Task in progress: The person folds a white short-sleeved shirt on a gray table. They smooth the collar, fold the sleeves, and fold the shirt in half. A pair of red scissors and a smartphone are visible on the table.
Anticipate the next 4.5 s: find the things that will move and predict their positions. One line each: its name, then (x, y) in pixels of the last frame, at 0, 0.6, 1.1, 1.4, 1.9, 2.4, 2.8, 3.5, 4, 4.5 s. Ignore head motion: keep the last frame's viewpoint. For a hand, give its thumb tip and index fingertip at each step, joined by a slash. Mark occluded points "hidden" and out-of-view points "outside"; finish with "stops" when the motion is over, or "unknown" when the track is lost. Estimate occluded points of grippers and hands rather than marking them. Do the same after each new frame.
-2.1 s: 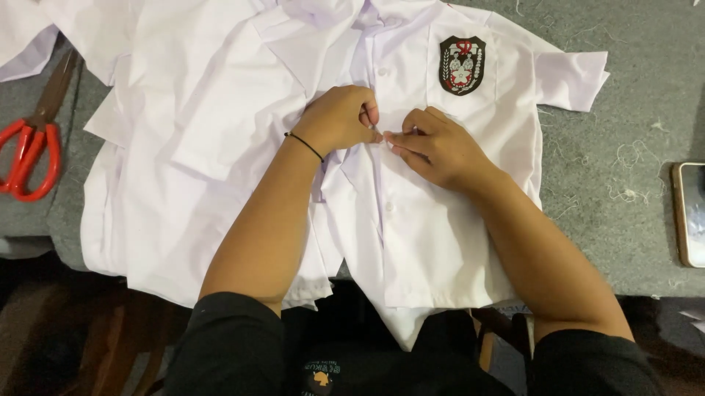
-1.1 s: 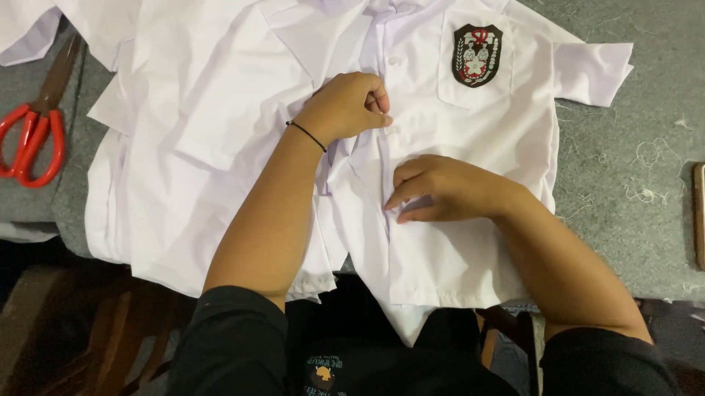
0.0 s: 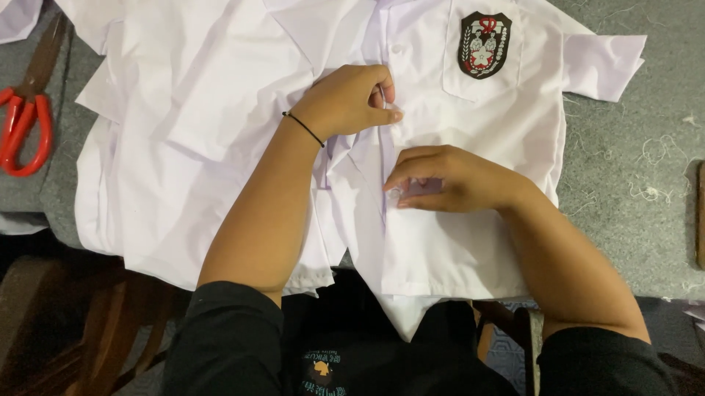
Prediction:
white short-sleeved shirt with chest badge: (412, 121) (411, 124) (407, 124) (403, 122) (399, 124) (396, 124) (396, 124) (396, 124) (408, 126) (418, 126)
left hand: (396, 115)/(386, 107) (404, 127)/(385, 106) (398, 130)/(387, 107) (400, 129)/(388, 106) (404, 122)/(387, 104) (447, 166)/(449, 87) (448, 166)/(447, 87) (612, 270)/(617, 231) (543, 223)/(570, 172) (534, 223)/(564, 173)
right hand: (400, 205)/(388, 195) (385, 226)/(387, 226) (486, 170)/(521, 171) (482, 166)/(492, 177) (612, 57)/(600, 94) (570, 50)/(570, 46) (535, 74)/(536, 54) (614, 53)/(568, 63) (564, 105)/(569, 123) (600, 83)/(602, 112)

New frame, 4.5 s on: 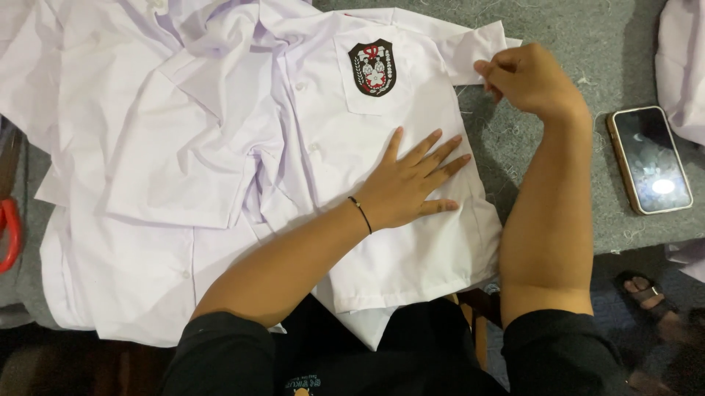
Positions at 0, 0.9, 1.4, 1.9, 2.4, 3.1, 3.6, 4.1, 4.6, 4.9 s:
white short-sleeved shirt with chest badge: (331, 145) (329, 150) (330, 147) (359, 171) (384, 173) (389, 166) (373, 183) (384, 182) (366, 213) (359, 215)
left hand: (456, 206)/(469, 155) (456, 341)/(493, 308) (322, 332)/(369, 285) (383, 310)/(415, 320) (386, 345)/(408, 347) (322, 243)/(339, 251) (281, 283)/(297, 284) (321, 288)/(342, 296) (356, 363)/(373, 352) (241, 200)/(248, 177)
right hand: (475, 70)/(488, 94) (439, 103)/(464, 117) (456, 125)/(465, 138) (528, 120)/(533, 127) (548, 108)/(555, 106) (552, 122)/(552, 127) (541, 148)/(557, 140) (574, 246)/(533, 244) (545, 289)/(525, 249) (410, 208)/(404, 194)

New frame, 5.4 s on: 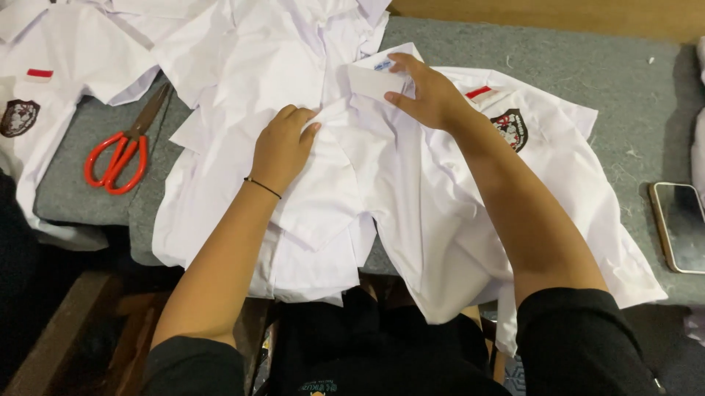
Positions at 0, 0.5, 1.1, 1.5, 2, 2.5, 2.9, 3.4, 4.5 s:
white short-sleeved shirt with chest badge: (446, 181) (444, 174) (442, 174) (435, 174) (434, 172) stops
left hand: (314, 125)/(313, 119) (298, 119)/(287, 137) (318, 104)/(318, 114) (315, 108)/(321, 117) (306, 103)/(310, 114) (303, 102)/(307, 110) (299, 100)/(304, 102) stops
right hand: (394, 95)/(396, 65) (426, 69)/(436, 71) (339, 123)/(343, 116) (327, 116)/(332, 129) (332, 141)/(350, 150) (352, 203)/(374, 202) (372, 211)/(400, 206) (399, 139)/(400, 144) (428, 78)/(433, 99)

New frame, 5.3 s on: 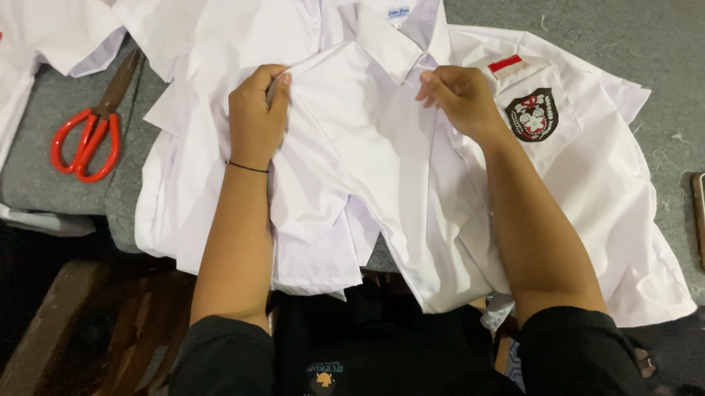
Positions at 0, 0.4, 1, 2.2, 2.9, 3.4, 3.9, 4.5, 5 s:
white short-sleeved shirt with chest badge: (443, 163) (445, 161) (470, 131) (498, 143) (503, 157) (501, 158) (502, 160) (503, 160) (501, 165)
left hand: (283, 76)/(289, 78) (301, 79)/(293, 76) outside (390, 284)/(401, 278) (340, 285)/(356, 283) (476, 289)/(486, 291) (499, 339)/(509, 331) (392, 270)/(389, 241) (377, 276)/(378, 262)
right hand: (425, 76)/(422, 97) (529, 43)/(536, 14) outside (472, 299)/(478, 246) (518, 282)/(522, 278) (518, 294)/(531, 300) (501, 311)/(508, 305) (504, 307)/(510, 305) (511, 314)/(521, 320)

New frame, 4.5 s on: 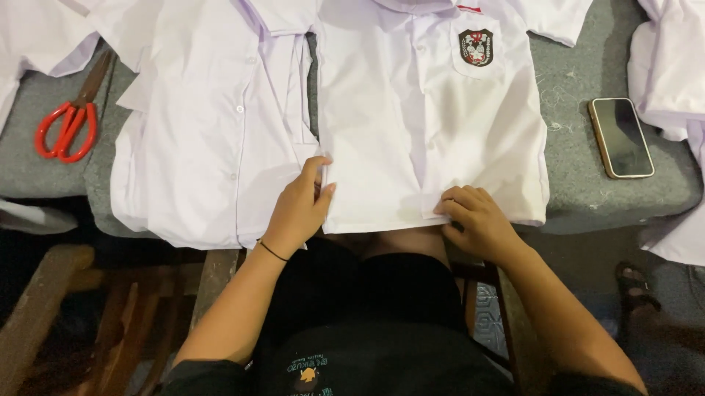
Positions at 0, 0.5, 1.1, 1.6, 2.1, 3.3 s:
left hand: (330, 186)/(327, 165) (322, 199)/(324, 190) (321, 204)/(323, 195) (320, 204)/(321, 202) (326, 81)/(318, 64) (389, 84)/(370, 37)
right hand: (440, 221)/(442, 215) (445, 224)/(452, 224) (440, 227)/(448, 226) (444, 228)/(448, 227) (410, 112)/(407, 85) (390, 50)/(393, 43)

